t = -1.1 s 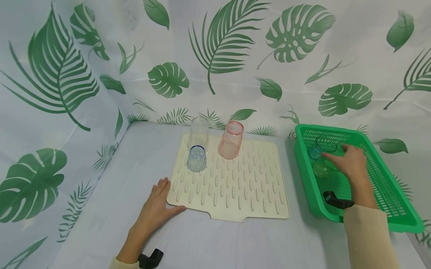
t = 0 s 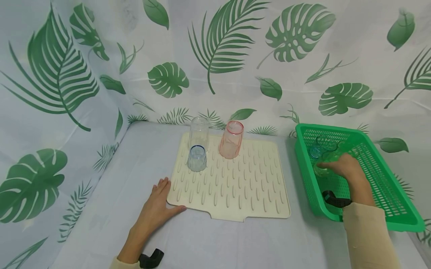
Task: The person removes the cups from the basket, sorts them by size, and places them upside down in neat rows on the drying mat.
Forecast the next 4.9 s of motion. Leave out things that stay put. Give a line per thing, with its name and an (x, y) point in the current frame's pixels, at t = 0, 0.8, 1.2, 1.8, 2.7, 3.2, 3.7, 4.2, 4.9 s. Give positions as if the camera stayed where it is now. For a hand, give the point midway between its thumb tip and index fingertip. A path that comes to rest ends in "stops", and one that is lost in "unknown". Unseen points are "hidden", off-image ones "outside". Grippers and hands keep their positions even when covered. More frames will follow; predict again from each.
yellow translucent cup: (327, 164) (332, 159) (336, 152) (334, 145) (310, 149) (298, 153) (287, 158) (274, 161) (260, 166)
right hand: (337, 164) (343, 154) (350, 147) (347, 137) (320, 146) (306, 152) (293, 156) (281, 159) (266, 165)

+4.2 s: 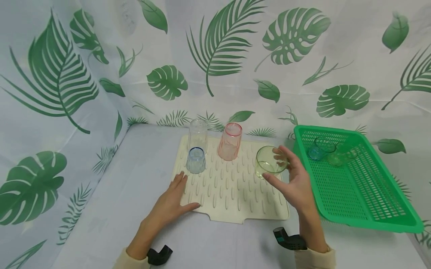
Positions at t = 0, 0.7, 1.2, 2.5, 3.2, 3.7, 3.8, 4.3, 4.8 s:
yellow translucent cup: (270, 162) (257, 167) (242, 177) (229, 187) (225, 185) (226, 182) (227, 182) (236, 181) (244, 175)
left hand: (200, 189) (223, 180) (234, 179) (235, 188) (231, 184) (228, 182) (227, 182) (228, 184) (214, 183)
right hand: (278, 160) (264, 166) (250, 175) (236, 186) (227, 192) (238, 188) (241, 185) (250, 180) (259, 170)

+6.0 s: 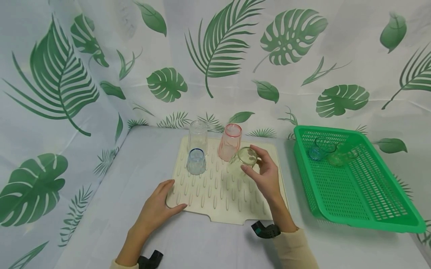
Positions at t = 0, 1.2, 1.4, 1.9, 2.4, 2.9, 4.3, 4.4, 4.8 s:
yellow translucent cup: (243, 162) (230, 165) stops
right hand: (253, 156) (240, 159) (239, 160) (239, 159) (237, 159) (241, 157) (298, 120) (304, 119) (322, 119)

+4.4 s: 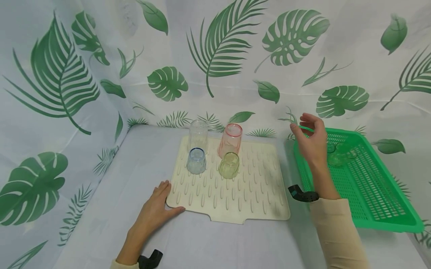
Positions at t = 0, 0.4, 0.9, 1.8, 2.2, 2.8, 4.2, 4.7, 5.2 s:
large blue translucent cup: (320, 148) (320, 148) (320, 148) (320, 148) (320, 148) (317, 146) (318, 146) (318, 142) (322, 135)
right hand: (304, 119) (322, 119) (335, 127) (353, 140) (339, 143) (331, 144) (328, 145) (328, 141) (333, 132)

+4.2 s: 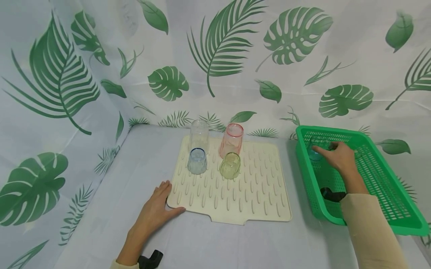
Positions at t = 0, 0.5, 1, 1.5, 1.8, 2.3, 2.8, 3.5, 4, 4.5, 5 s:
large blue translucent cup: (320, 147) (320, 143) (324, 136) (322, 132) (320, 131) (314, 135) (305, 143) (289, 155) (279, 162) (268, 166) (261, 170)
right hand: (330, 145) (331, 141) (336, 132) (337, 126) (334, 127) (326, 132) (314, 140) (298, 154) (287, 161) (275, 165) (269, 168)

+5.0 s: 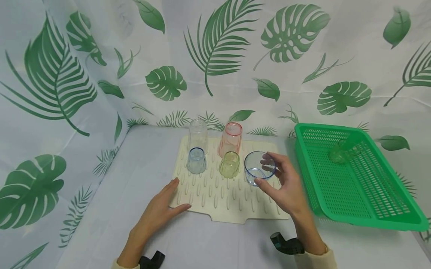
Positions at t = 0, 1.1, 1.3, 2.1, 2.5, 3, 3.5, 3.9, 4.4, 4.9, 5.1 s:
large blue translucent cup: (259, 168) (242, 177) (238, 181) (225, 190) (222, 193) (220, 195) (219, 194) (214, 190) (214, 188) (217, 190) (217, 190)
left hand: (191, 191) (223, 181) (227, 182) (230, 190) (230, 193) (230, 196) (228, 194) (222, 189) (214, 188) (213, 194) (214, 196)
right hand: (268, 167) (250, 176) (246, 179) (233, 189) (231, 192) (230, 194) (220, 199) (219, 198) (230, 192) (233, 187) (232, 185)

